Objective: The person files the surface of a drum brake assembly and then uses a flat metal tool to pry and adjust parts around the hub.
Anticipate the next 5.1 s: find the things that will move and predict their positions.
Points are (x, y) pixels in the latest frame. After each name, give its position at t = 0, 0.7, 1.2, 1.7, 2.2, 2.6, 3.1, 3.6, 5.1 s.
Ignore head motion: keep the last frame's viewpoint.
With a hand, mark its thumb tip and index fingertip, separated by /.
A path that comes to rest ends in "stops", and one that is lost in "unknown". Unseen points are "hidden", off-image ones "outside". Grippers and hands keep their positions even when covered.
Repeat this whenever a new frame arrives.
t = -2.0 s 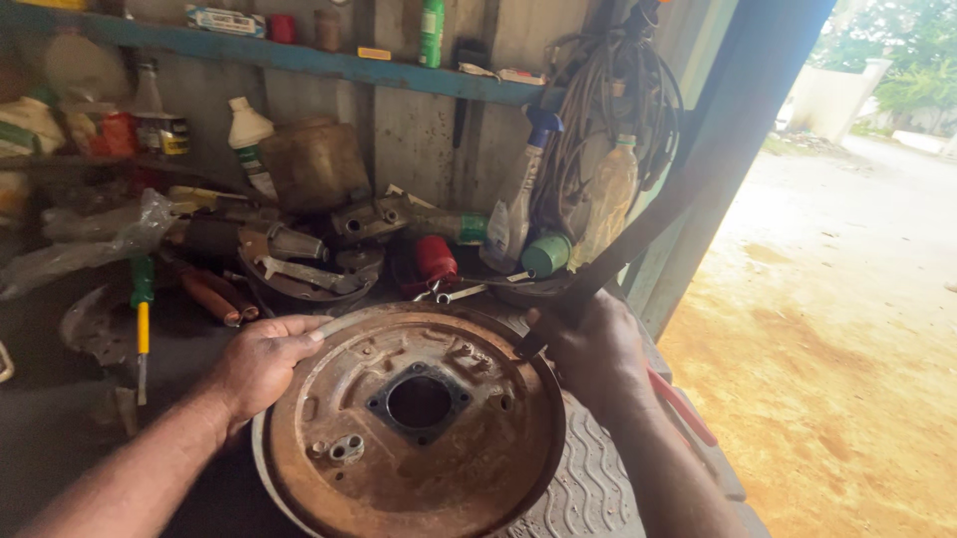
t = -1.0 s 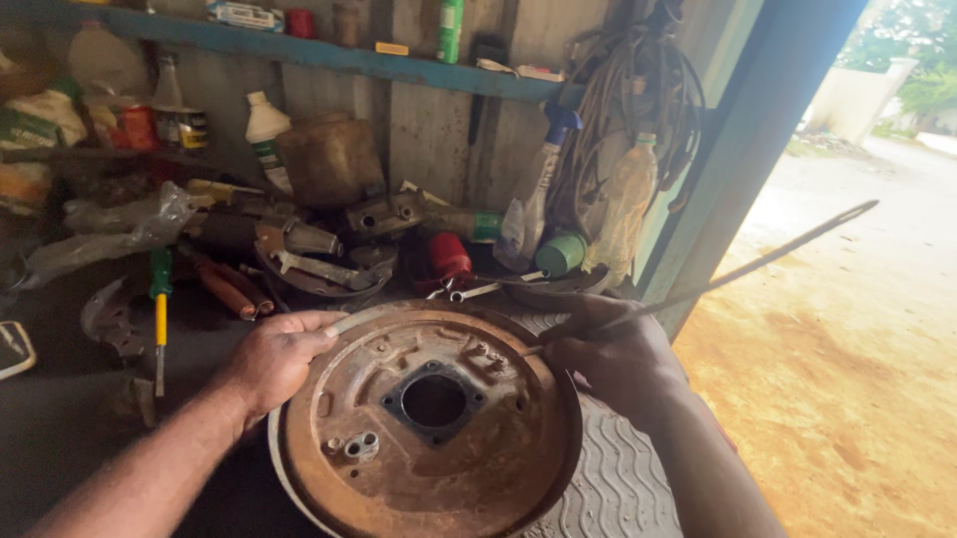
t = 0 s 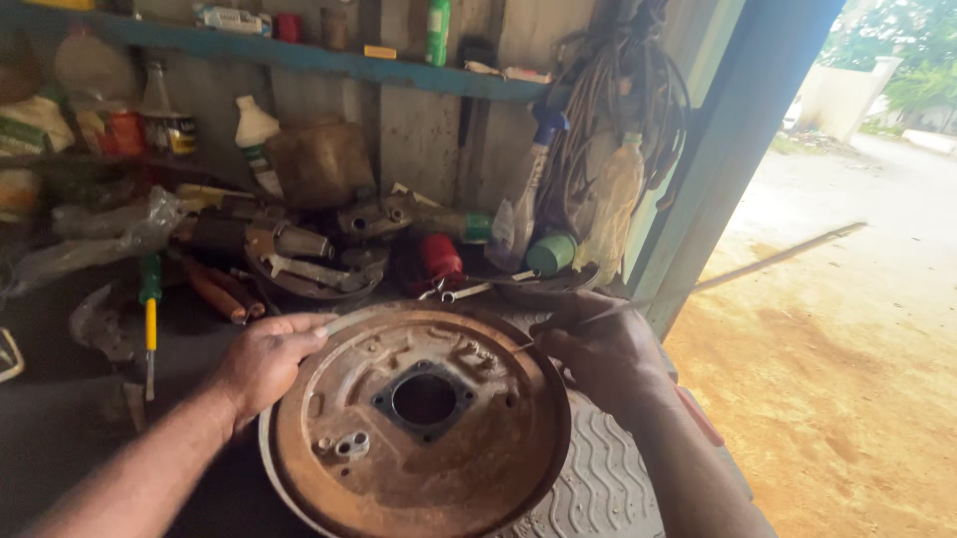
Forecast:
long flat metal blade: (691, 288) (707, 301) (682, 320) (687, 347) (673, 347) (688, 345) (691, 392) (718, 379) (719, 412)
right hand: (545, 338)/(546, 335) (546, 349)/(548, 344) (541, 348)/(536, 335) (540, 357)/(538, 350) (539, 359)/(536, 343) (545, 363)/(545, 350) (546, 374)/(535, 356) stops

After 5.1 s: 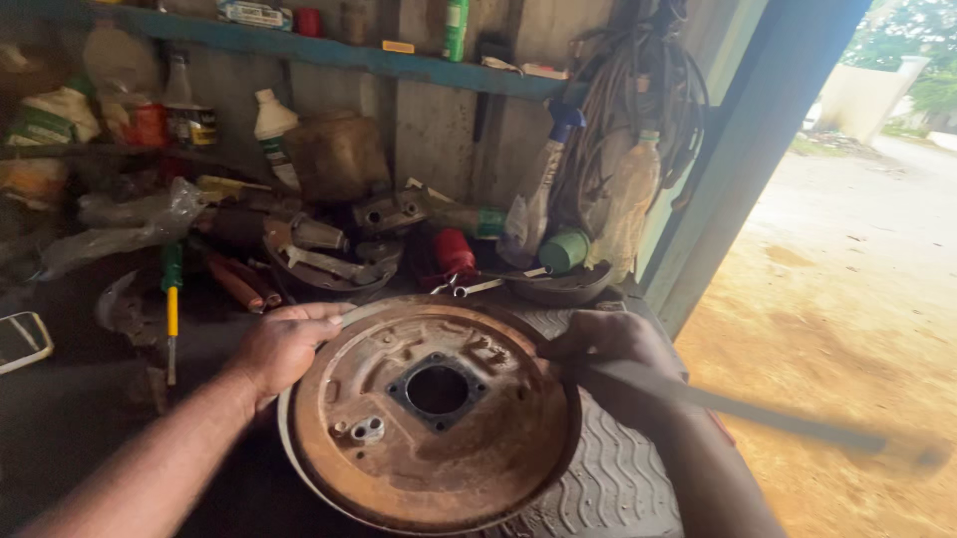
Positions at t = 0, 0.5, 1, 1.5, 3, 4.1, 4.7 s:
long flat metal blade: (725, 405) (692, 369) (707, 353) (685, 360) (645, 323) (728, 282) (685, 215)
right hand: (558, 371)/(546, 353) (547, 362)/(543, 349) (551, 368)/(544, 357) (543, 357)/(545, 347) (530, 347)/(521, 343) (602, 324)/(585, 315) (569, 300)/(580, 293)

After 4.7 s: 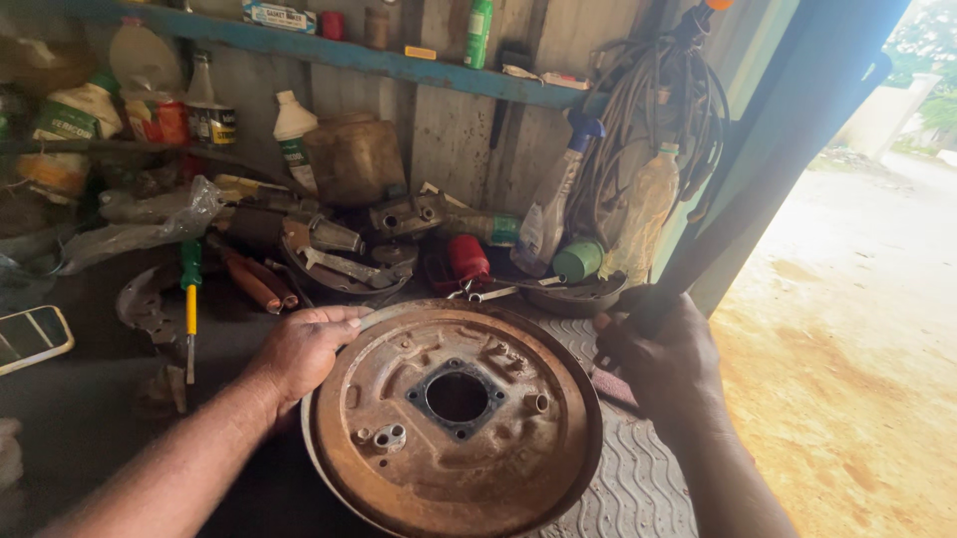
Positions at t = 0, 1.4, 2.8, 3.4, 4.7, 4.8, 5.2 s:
long flat metal blade: (725, 232) (665, 265) (660, 276) (659, 278) (668, 281) (672, 285) (667, 270)
right hand: (599, 312)/(610, 305) (596, 332)/(587, 328) (594, 345)/(587, 333) (595, 345)/(586, 337) (600, 341)/(594, 342) (602, 334)/(597, 335) (597, 347)/(590, 350)

